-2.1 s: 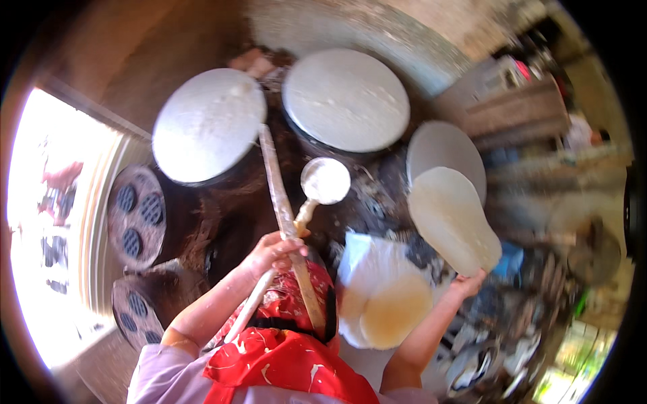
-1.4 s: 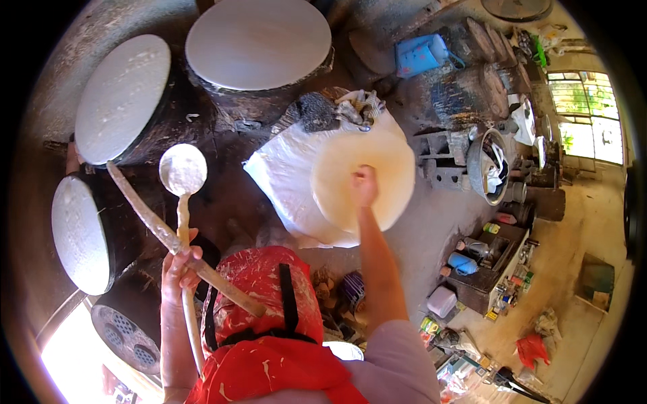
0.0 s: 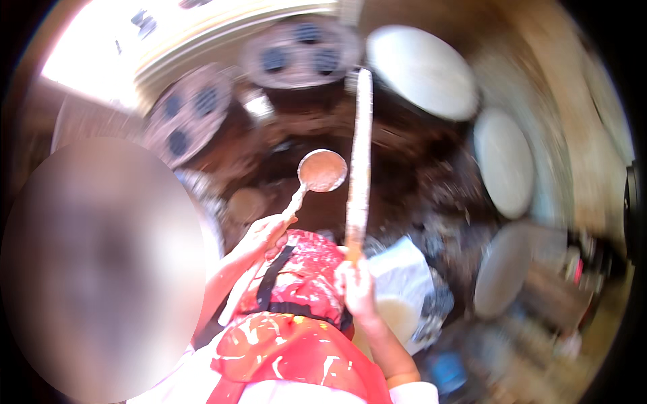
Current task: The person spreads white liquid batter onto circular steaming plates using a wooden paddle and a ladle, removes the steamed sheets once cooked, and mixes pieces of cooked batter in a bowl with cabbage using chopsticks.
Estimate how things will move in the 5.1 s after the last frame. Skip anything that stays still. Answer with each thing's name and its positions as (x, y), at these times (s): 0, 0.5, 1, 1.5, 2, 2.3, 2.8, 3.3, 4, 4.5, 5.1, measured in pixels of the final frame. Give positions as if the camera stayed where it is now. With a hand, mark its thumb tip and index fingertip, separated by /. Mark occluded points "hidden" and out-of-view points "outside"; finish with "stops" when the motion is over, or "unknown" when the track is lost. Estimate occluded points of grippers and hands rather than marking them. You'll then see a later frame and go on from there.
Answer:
long-handled metal ladle: (289, 213) (218, 247) (186, 264) (193, 252) (193, 286) (223, 247) (494, 292) (509, 332) (523, 305) (532, 287) (530, 275)
long flat wooden paddle: (359, 182) (232, 237) (203, 249) (198, 213) (203, 205) (286, 188) (495, 359) (492, 353) (485, 339) (516, 317) (522, 303)
left hand: (283, 229)/(295, 230) (217, 242)/(223, 245) (181, 265)/(189, 255) (183, 251)/(195, 245) (190, 287)/(199, 279) (221, 249)/(233, 245) (502, 290)/(495, 295) (519, 338)/(513, 337) (522, 314)/(527, 313) (532, 296)/(538, 294) (531, 281)/(535, 275)
right hand: (347, 272)/(341, 262) (256, 240)/(252, 233) (266, 274)/(247, 259) (254, 265)/(246, 248) (249, 255)/(246, 241) (309, 271)/(311, 254) (440, 373)/(451, 369) (455, 364)/(463, 366) (458, 335)/(461, 338) (507, 310)/(504, 313) (505, 304)/(504, 306)

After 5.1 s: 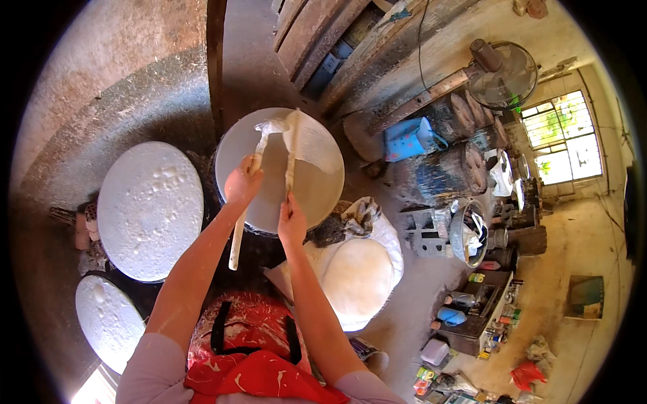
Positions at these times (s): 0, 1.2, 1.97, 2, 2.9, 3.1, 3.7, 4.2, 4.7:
long-handled metal ladle: (252, 174) (223, 209) (210, 234) (210, 234) (203, 239) (212, 248) (229, 263) (199, 270) (198, 295)
long flat wooden paddle: (291, 165) (312, 148) (277, 190) (283, 181) (285, 200) (300, 187) (293, 221) (226, 225) (287, 253)
left hand: (259, 172)/(253, 158) (224, 203)/(228, 207) (208, 226)/(213, 227) (208, 225)/(214, 226) (204, 231)/(208, 235) (213, 236)/(217, 240) (233, 258)/(235, 265) (200, 277)/(210, 260) (198, 297)/(207, 287)
right hand: (288, 204)/(293, 196) (323, 184)/(322, 178) (328, 209)/(323, 202) (330, 200)/(325, 192) (335, 201)/(329, 195) (340, 207)/(337, 200) (326, 254)/(327, 242) (230, 243)/(222, 242) (294, 281)/(282, 283)

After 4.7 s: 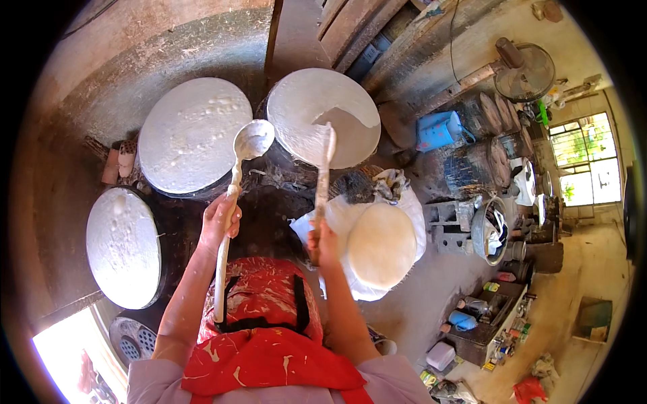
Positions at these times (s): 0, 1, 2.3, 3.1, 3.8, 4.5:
long-handled metal ladle: (231, 197) (277, 202) (304, 197) (300, 196) (280, 198) (288, 183)
long flat wooden paddle: (322, 192) (332, 186) (364, 174) (367, 143) (358, 143) (364, 137)
left hand: (232, 196)/(242, 193) (276, 200)/(282, 196) (297, 199)/(310, 195) (292, 203)/(307, 197) (271, 205)/(289, 198) (281, 183)/(295, 181)
right hand: (324, 220)/(311, 222) (355, 220)/(347, 231) (387, 206)/(383, 218) (370, 172)/(375, 159) (357, 172)/(360, 163) (371, 177)/(372, 167)

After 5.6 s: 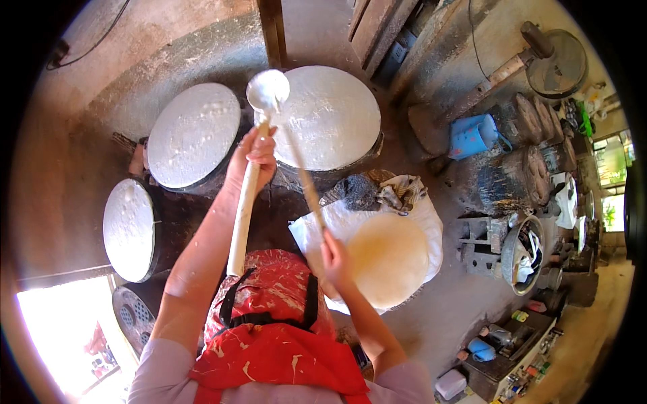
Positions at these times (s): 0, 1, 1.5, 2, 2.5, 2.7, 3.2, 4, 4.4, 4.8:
long-handled metal ladle: (257, 149) (197, 265) (157, 328) (149, 336) (146, 332) (144, 331) (140, 336) (140, 345) (134, 318) (153, 276)
long flat wooden paddle: (308, 190) (192, 250) (159, 334) (157, 346) (152, 339) (150, 338) (148, 343) (147, 354) (142, 332) (160, 292)
round thin cooked batter sheet with browned center: (129, 230) (129, 230) (129, 230) (129, 230) (137, 233) (127, 236) (112, 252) (107, 249) (107, 162) (327, 203)
left hand: (257, 130)/(277, 129) (189, 260)/(204, 251) (160, 334)/(163, 322) (153, 346)/(155, 332) (149, 342)/(150, 329) (147, 340)/(148, 327) (143, 346)/(145, 332) (142, 355)/(144, 341) (135, 332)/(139, 316) (151, 286)/(159, 269)
right hand: (324, 237)/(328, 221) (224, 277)/(219, 284) (164, 262)/(154, 254) (113, 229)/(107, 227) (110, 229)/(109, 227) (101, 219)/(101, 216) (108, 243)/(94, 230) (120, 239)/(124, 236) (124, 152)/(130, 151) (383, 210)/(386, 201)

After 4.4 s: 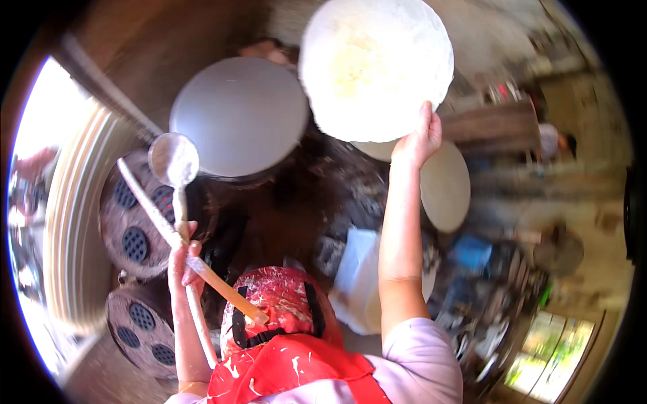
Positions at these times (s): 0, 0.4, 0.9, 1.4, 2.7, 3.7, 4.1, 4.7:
long-handled metal ladle: (182, 224) (285, 204) (366, 229) (317, 251) (223, 283) (258, 374) (241, 356) (247, 376)
long flat wooden paddle: (184, 252) (280, 227) (359, 249) (314, 256) (227, 151) (226, 293) (229, 348) (237, 362)
round thin cooked batter sheet with browned center: (375, 67) (409, 243) (380, 270) (403, 279) stops
left hand: (174, 246)/(188, 225) (277, 214)/(293, 201) (360, 236)/(369, 229) (319, 260)/(318, 250) (222, 297)/(227, 281) (260, 378)/(257, 369) (236, 357)/(241, 353) (241, 379)/(237, 370)
right hand: (425, 106)/(419, 106) (439, 272)/(439, 267) (393, 293)/(392, 293) (354, 275)/(346, 270) (257, 186)/(255, 192) (237, 284)/(233, 283) (242, 342)/(238, 338) (259, 348)/(249, 347)

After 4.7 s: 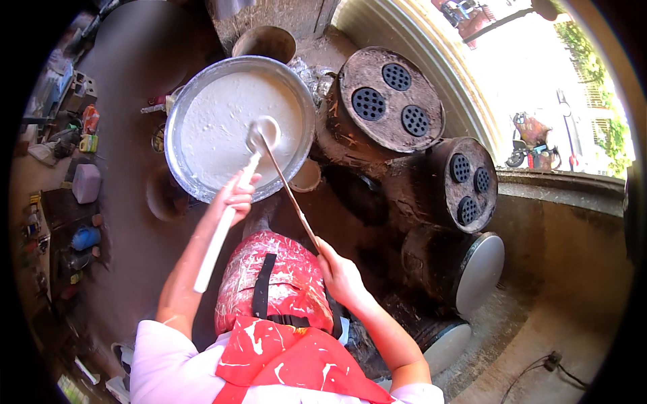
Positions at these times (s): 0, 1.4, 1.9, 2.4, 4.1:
long-handled metal ladle: (241, 185) (399, 267) (485, 328) (479, 313) (490, 280)
long flat wooden paddle: (293, 200) (445, 332) (468, 354) (463, 338) (483, 307)
left hand: (240, 172)/(258, 177) (403, 266)/(402, 274) (493, 332)/(485, 331) (482, 320)/(484, 314) (498, 283)/(495, 279)
right hand: (319, 258)/(320, 240) (390, 366)/(404, 358) (438, 371)/(447, 369) (436, 349)/(443, 350) (468, 313)/(467, 312)

